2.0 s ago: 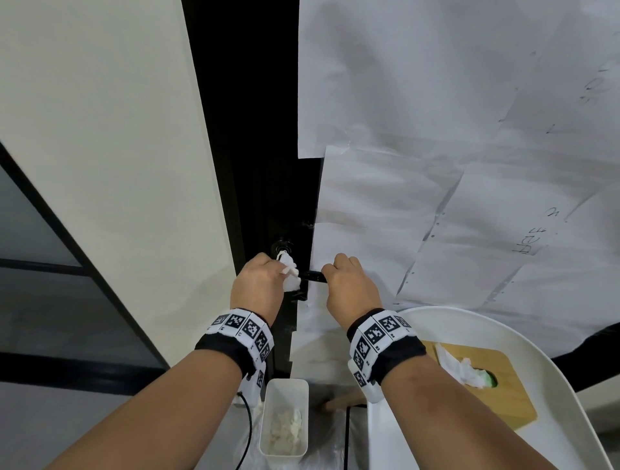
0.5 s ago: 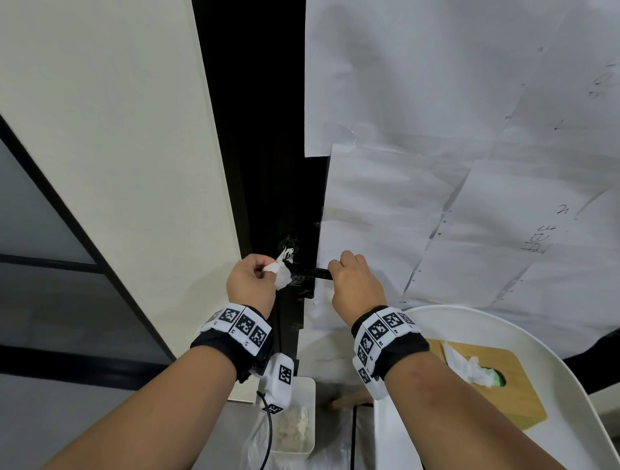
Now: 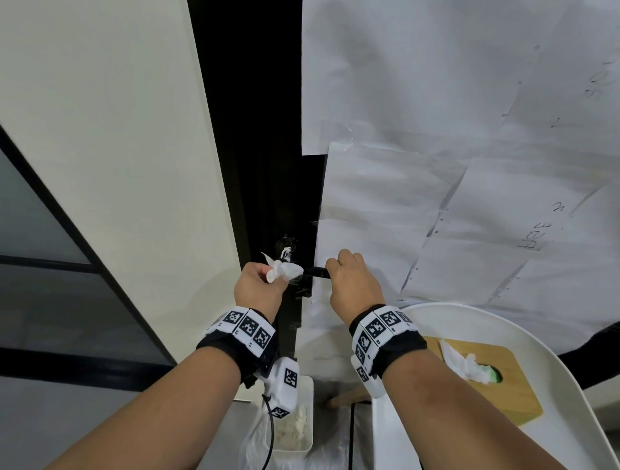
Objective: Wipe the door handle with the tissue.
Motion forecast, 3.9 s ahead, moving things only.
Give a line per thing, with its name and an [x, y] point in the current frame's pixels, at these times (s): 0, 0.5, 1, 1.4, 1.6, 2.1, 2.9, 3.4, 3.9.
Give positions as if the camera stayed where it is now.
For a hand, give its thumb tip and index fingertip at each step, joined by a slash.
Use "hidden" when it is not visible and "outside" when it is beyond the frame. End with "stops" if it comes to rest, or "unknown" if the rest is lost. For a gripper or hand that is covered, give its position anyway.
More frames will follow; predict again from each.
crumpled white tissue: [283, 270] [268, 264] [272, 265] [285, 263] [279, 269] [286, 256] [292, 252] [286, 256] [287, 254]
left hand: [283, 275]/[272, 275] [272, 265]/[264, 263] [274, 269]/[277, 260] [281, 262]/[285, 262] [276, 268]/[277, 264] [278, 255]/[283, 252] [284, 251]/[290, 256] [280, 250]/[280, 252] [276, 250]/[277, 243]

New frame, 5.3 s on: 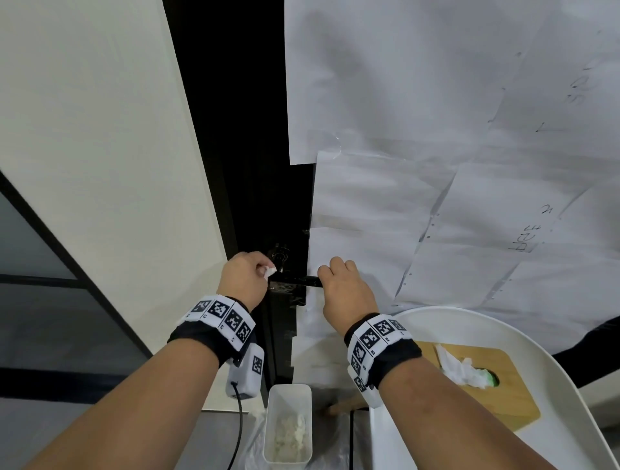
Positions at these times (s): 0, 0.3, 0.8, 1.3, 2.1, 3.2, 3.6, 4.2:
crumpled white tissue: [269, 271] [266, 266] [269, 281] [285, 266] [268, 280] [285, 273] [273, 281] [286, 286]
left hand: [256, 266]/[271, 267] [258, 264]/[263, 258] [259, 275]/[272, 272] [273, 266]/[285, 257] [260, 277]/[265, 277] [270, 272]/[285, 267] [259, 287]/[272, 275] [280, 289]/[286, 267]

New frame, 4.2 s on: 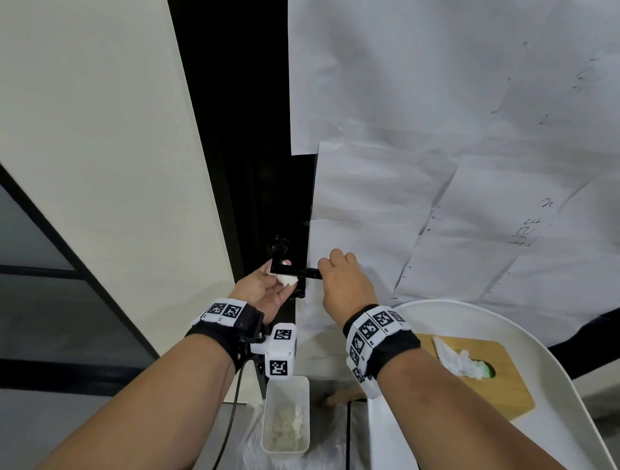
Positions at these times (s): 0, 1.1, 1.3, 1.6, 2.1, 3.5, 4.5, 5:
crumpled white tissue: [286, 278] hidden hidden hidden [269, 264] [279, 255] [297, 267] [301, 270]
left hand: [280, 280]/[286, 259] [276, 267]/[282, 272] [273, 265]/[281, 266] [270, 260]/[278, 258] [260, 264]/[261, 259] [270, 252]/[278, 248] [293, 269]/[295, 261] [288, 266]/[293, 251]
right hand: [341, 286]/[325, 275] [341, 286]/[325, 274] [342, 285]/[325, 275] [343, 285]/[325, 273] [341, 286]/[326, 275] [340, 285]/[324, 275] [342, 285]/[326, 275] [312, 262]/[311, 261]

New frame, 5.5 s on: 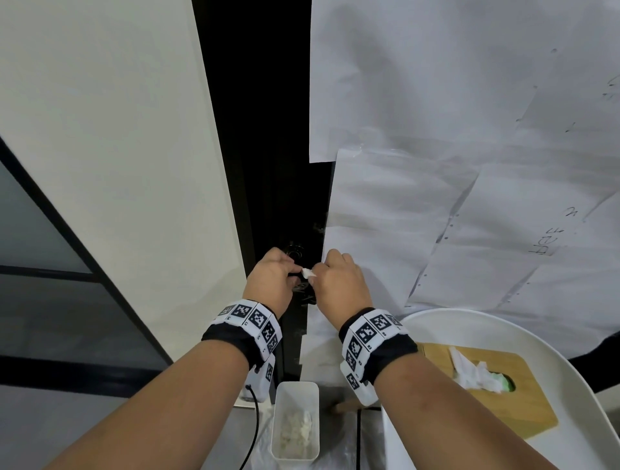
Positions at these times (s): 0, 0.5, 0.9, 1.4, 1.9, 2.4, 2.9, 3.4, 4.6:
crumpled white tissue: [307, 274] [344, 278] [355, 278] [360, 285] [333, 281] [323, 279] [327, 279] [320, 274] [287, 252]
left hand: [295, 275]/[299, 267] [292, 275]/[296, 269] [293, 275]/[301, 271] [295, 274]/[297, 266] [300, 277]/[309, 270] [320, 276]/[315, 274] [324, 281]/[324, 287] [314, 290]/[311, 283] [288, 251]/[280, 265]
right hand: [313, 278]/[320, 280] [367, 282]/[356, 285] [373, 286]/[364, 288] [364, 302]/[360, 294] [342, 282]/[338, 286] [357, 280]/[344, 276] [363, 290]/[351, 286] [360, 287]/[352, 288] [359, 285]/[351, 287]

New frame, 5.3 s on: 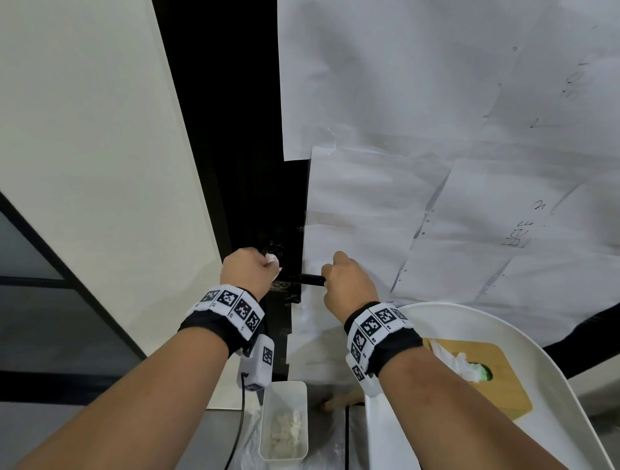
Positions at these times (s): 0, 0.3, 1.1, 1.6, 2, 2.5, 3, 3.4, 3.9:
crumpled white tissue: [272, 260] [266, 266] [266, 270] [290, 287] [290, 284] [292, 283] [287, 302] [285, 351] [283, 396]
left hand: [271, 256]/[260, 277] [264, 266]/[263, 271] [268, 269]/[263, 273] [285, 290]/[289, 284] [283, 284]/[284, 276] [284, 287]/[286, 277] [280, 305]/[283, 298] [278, 356]/[279, 349] [271, 393]/[277, 385]
right hand: [337, 281]/[331, 283] [339, 283]/[331, 285] [343, 285]/[331, 285] [347, 292]/[331, 288] [341, 294]/[329, 288] [305, 283]/[304, 270] [300, 304]/[300, 300] [297, 353]/[291, 347] [296, 404]/[290, 391]

